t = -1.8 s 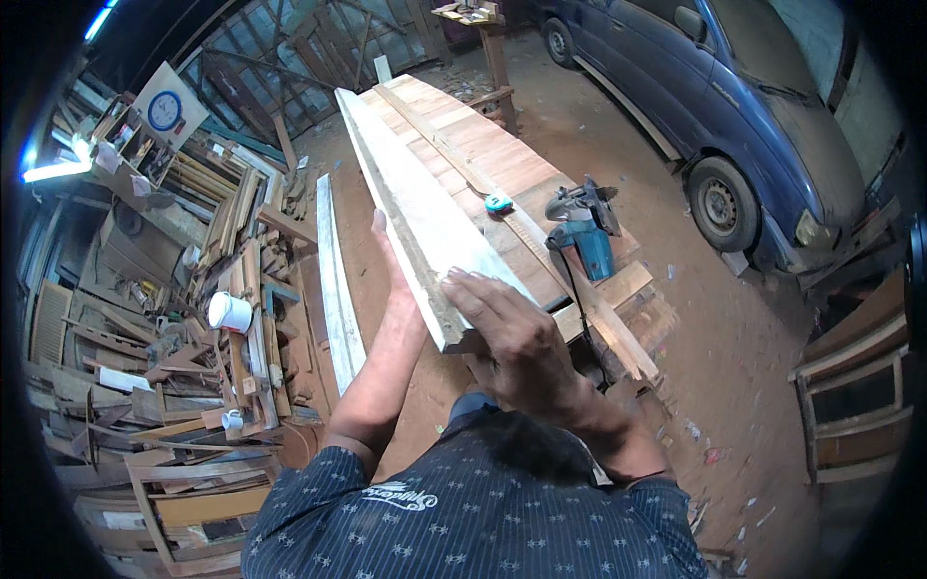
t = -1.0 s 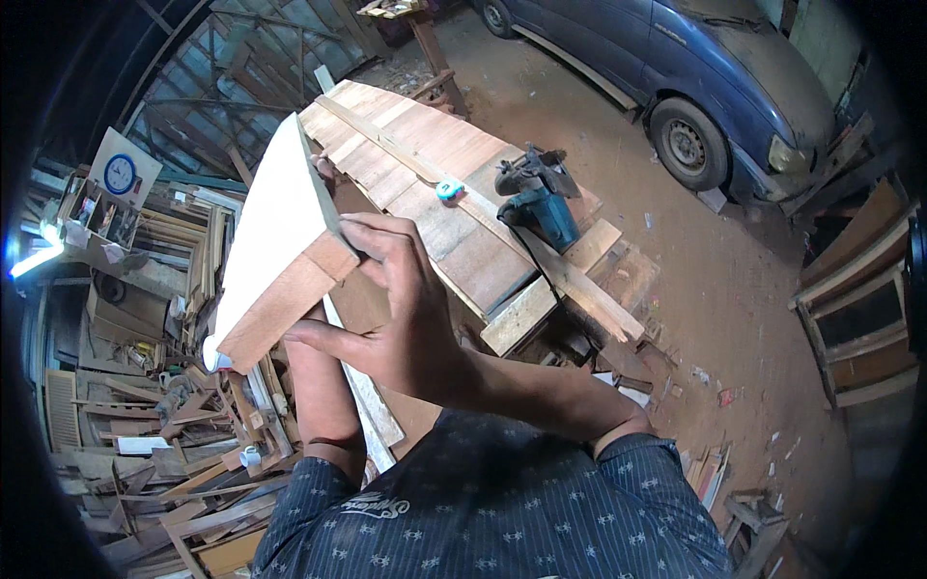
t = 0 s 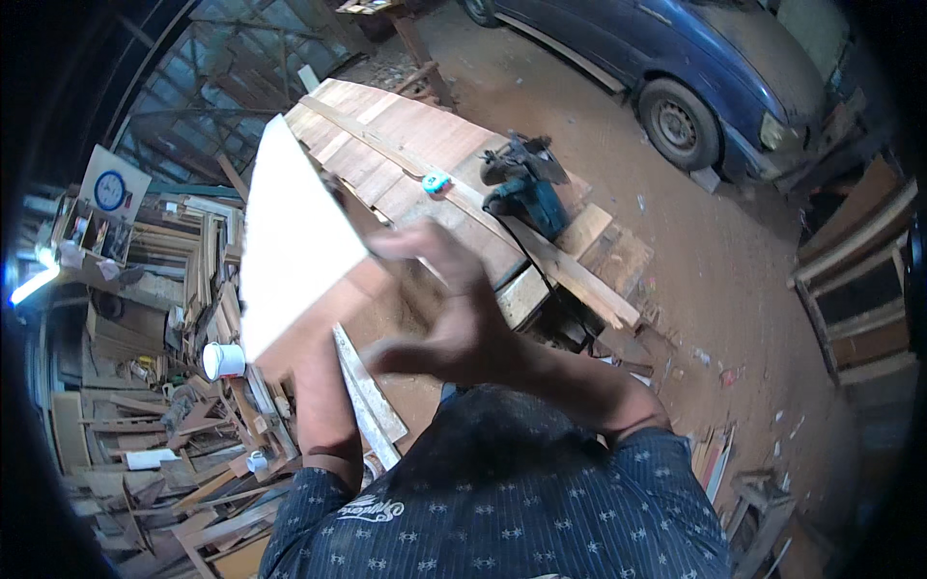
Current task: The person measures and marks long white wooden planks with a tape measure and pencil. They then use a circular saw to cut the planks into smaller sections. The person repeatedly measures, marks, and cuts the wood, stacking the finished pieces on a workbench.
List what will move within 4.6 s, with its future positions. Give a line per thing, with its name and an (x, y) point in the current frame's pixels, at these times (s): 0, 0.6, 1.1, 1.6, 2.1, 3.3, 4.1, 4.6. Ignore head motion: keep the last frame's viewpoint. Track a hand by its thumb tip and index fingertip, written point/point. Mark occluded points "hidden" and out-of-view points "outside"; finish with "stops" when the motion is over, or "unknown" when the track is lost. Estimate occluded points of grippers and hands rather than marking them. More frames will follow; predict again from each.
long white wooden plank: (294, 224) (392, 213) (368, 218) (347, 199) (358, 94) (337, 237) (344, 168) (381, 184)
left hand: (278, 272)/(320, 242) (481, 302)/(497, 306) (361, 219)/(399, 220) (345, 225)/(381, 225) (339, 197)/(368, 196) (303, 235)/(287, 215) (314, 153)/(314, 137) (360, 177)/(373, 166)
right hand: (358, 354)/(385, 240) (431, 268)/(452, 249) (508, 455)/(540, 428) (495, 458)/(527, 449) (493, 398)/(515, 391) (760, 449)/(781, 386) (525, 333)/(536, 326) (501, 299)/(515, 295)

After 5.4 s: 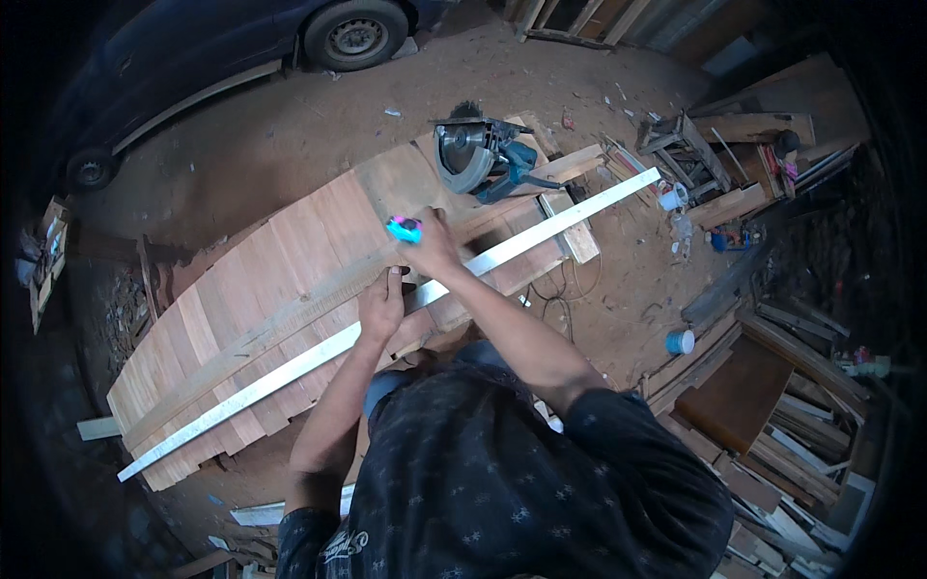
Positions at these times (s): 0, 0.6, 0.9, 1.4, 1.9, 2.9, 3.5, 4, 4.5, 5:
long white wooden plank: (406, 304) (353, 337) (363, 331) (364, 333) (368, 326) (447, 302) (320, 331) stops
teal and pink tape measure: (404, 229) (435, 316) (472, 330) (469, 350) (464, 351) (666, 252) (584, 282) (613, 267) (584, 267) (407, 329)
left hand: (395, 272)/(400, 274) (414, 286)/(417, 292) (430, 299)/(421, 282) (431, 308)/(426, 282) (426, 311)/(419, 286) (393, 370)/(395, 327) (560, 282)/(553, 283) (285, 443)/(290, 430) (291, 428)/(302, 425) (302, 421)/(306, 412)
right hand: (400, 249)/(419, 223) (420, 325)/(440, 294) (452, 330)/(464, 316) (451, 355)/(478, 329) (446, 357)/(471, 328) (660, 247)/(661, 242) (591, 288)/(577, 276) (615, 285)/(594, 278) (584, 284)/(563, 278) (414, 349)/(397, 334)

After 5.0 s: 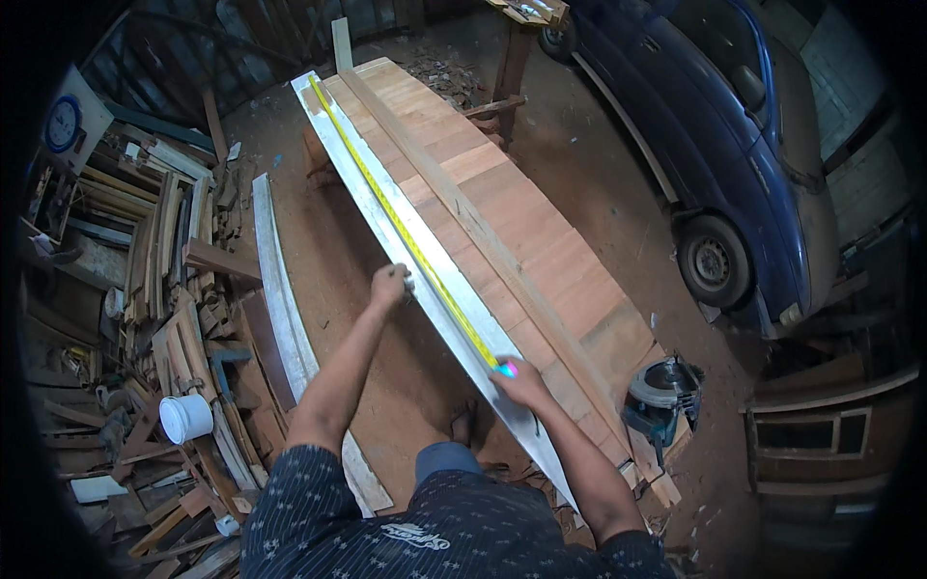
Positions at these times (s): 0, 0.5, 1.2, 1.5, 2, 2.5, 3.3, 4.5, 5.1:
long white wooden plank: (429, 272) (429, 272) (429, 272) (429, 272) (429, 272) (429, 272) (509, 394) outside outside
teal and pink tape measure: (505, 371) (522, 386) (618, 535) (618, 535) (617, 532) (621, 504) (597, 434) (603, 444) (603, 444)
left hand: (403, 268)/(409, 273) (511, 433)/(493, 422) (587, 510)/(564, 501) (585, 508)/(580, 507) (591, 511)/(587, 511) (595, 515)/(591, 521) (599, 515)/(594, 520) outside outside
right hand: (491, 378)/(499, 361) (508, 390)/(518, 372) (611, 539)/(613, 523) (612, 539)/(613, 524) (609, 539)/(614, 521) (612, 515)/(611, 496) (590, 438)/(612, 415) outside unknown

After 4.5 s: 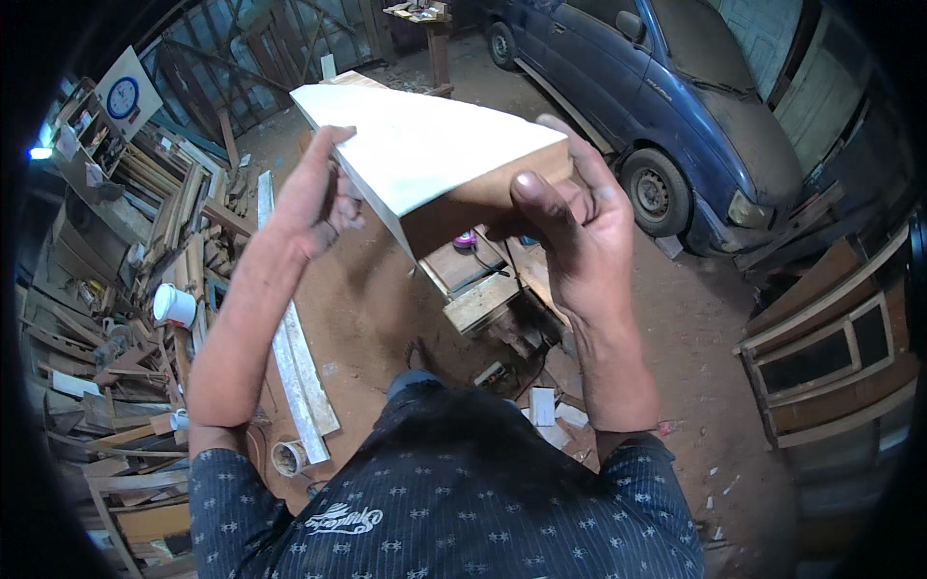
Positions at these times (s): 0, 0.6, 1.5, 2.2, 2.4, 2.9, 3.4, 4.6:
long white wooden plank: (420, 142) (404, 138) (405, 147) (432, 211) (425, 228) (392, 208) (398, 214) (426, 238)
teal circular saw: (519, 202) (519, 202) (519, 202) (519, 202) (519, 202) (519, 202) (529, 199) (450, 373)
left hand: (345, 128)/(353, 164) (280, 115)/(288, 171) (369, 192)/(341, 166) (427, 275)/(436, 234) (429, 303)/(463, 258) (431, 300)/(467, 272) (430, 307)/(470, 270) (472, 327)/(501, 298)
right hand: (525, 177)/(543, 122) (511, 151)/(529, 103) (533, 168)/(544, 122) (560, 298)/(566, 284) (541, 339)/(550, 341) (508, 280)/(522, 270) (498, 233)/(501, 230) (403, 394)/(418, 407)

